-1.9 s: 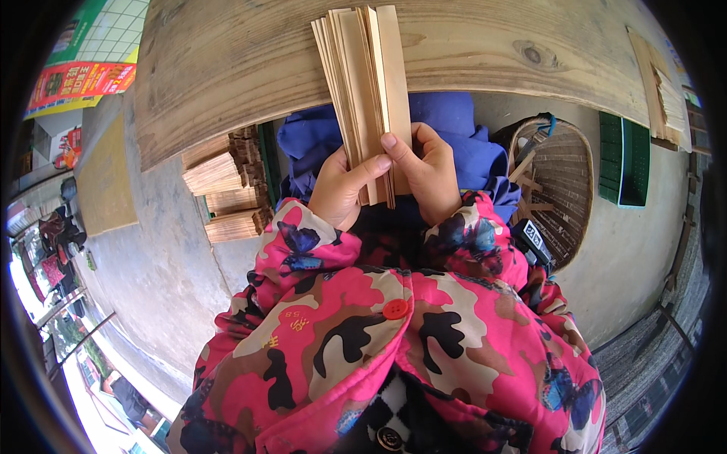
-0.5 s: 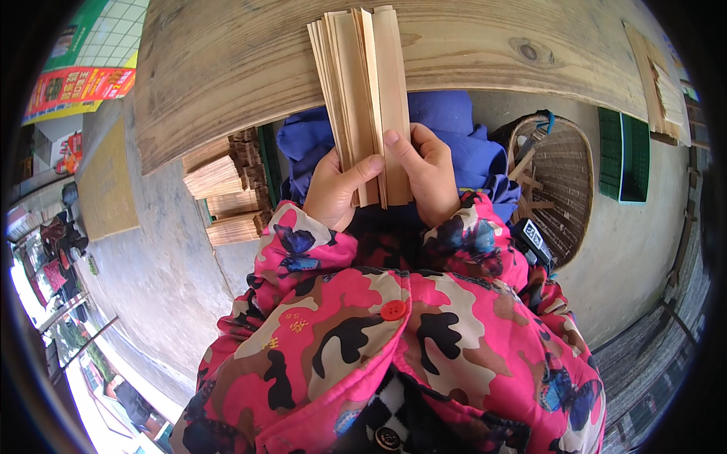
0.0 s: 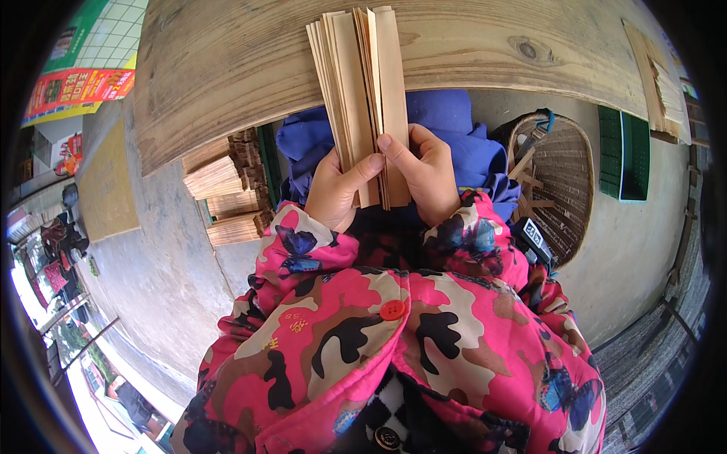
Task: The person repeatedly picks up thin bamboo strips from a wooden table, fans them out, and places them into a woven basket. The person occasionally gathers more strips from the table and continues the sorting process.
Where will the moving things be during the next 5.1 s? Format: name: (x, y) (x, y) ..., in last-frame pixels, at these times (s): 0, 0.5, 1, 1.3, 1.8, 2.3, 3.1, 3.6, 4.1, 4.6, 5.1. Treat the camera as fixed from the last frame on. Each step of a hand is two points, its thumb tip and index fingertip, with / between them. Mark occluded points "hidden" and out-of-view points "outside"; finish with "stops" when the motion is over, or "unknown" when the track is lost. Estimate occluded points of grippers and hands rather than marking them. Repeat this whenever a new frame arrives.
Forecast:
right hand: (384, 138)/(383, 139) (386, 135)/(382, 138) (386, 135)/(384, 139) (394, 115)/(392, 134) (400, 96)/(389, 115) (389, 127)/(385, 136) (396, 131)/(379, 140) (385, 142)/(379, 141) (384, 141)/(381, 139) (391, 140)/(382, 139) (391, 137)/(376, 134)

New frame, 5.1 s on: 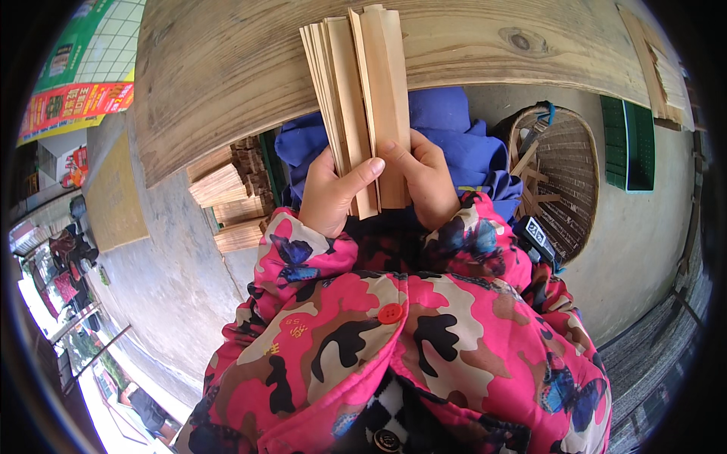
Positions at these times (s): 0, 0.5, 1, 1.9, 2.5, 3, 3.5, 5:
thick bundle of bamboo strips: (342, 113) (343, 114) (343, 114) (343, 110) (358, 116) stops
thin bundle of bamboo strips: (387, 104) (387, 105) (390, 105) (420, 80) (409, 88) (409, 88) (412, 89) (407, 88)
left hand: (378, 160)/(374, 140) (382, 164)/(374, 141) (375, 159)/(373, 139) (337, 145)/(367, 131) (379, 159)/(385, 140) (383, 167)/(385, 141) (375, 166)/(381, 147) (377, 165)/(380, 143)
right hand: (388, 138)/(374, 136) (380, 142)/(372, 136) (403, 130)/(381, 131) (402, 132)/(400, 136) (385, 146)/(391, 149) (383, 148)/(387, 149) (399, 133)/(392, 138) (380, 142)/(387, 149)

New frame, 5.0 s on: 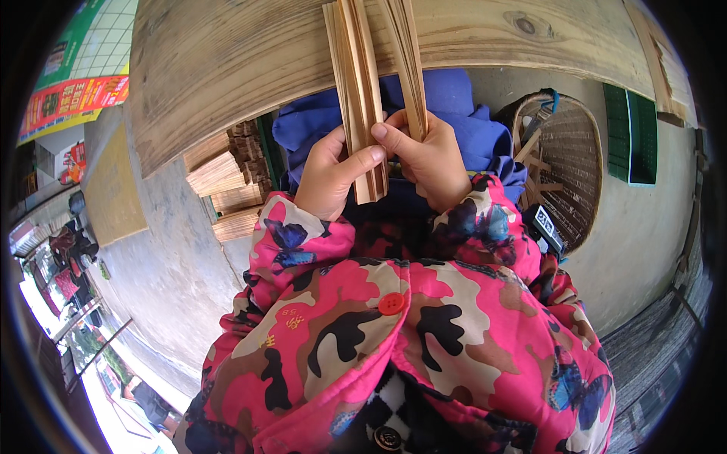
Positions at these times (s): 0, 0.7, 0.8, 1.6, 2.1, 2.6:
thick bundle of bamboo strips: (358, 95) (363, 94) (362, 93) (359, 95) (347, 84) (358, 88)
thin bundle of bamboo strips: (409, 68) (429, 68) (428, 67) (447, 65) (600, 112) (528, 80)
left hand: (379, 148)/(381, 126) (384, 145)/(384, 130) (381, 147)/(382, 134) (361, 141)/(371, 126) (358, 131)/(370, 116) (357, 134)/(377, 107)
right hand: (381, 124)/(388, 132) (392, 120)/(389, 129) (397, 121)/(391, 130) (409, 115)/(405, 128) (546, 157)/(539, 159) (480, 151)/(466, 152)

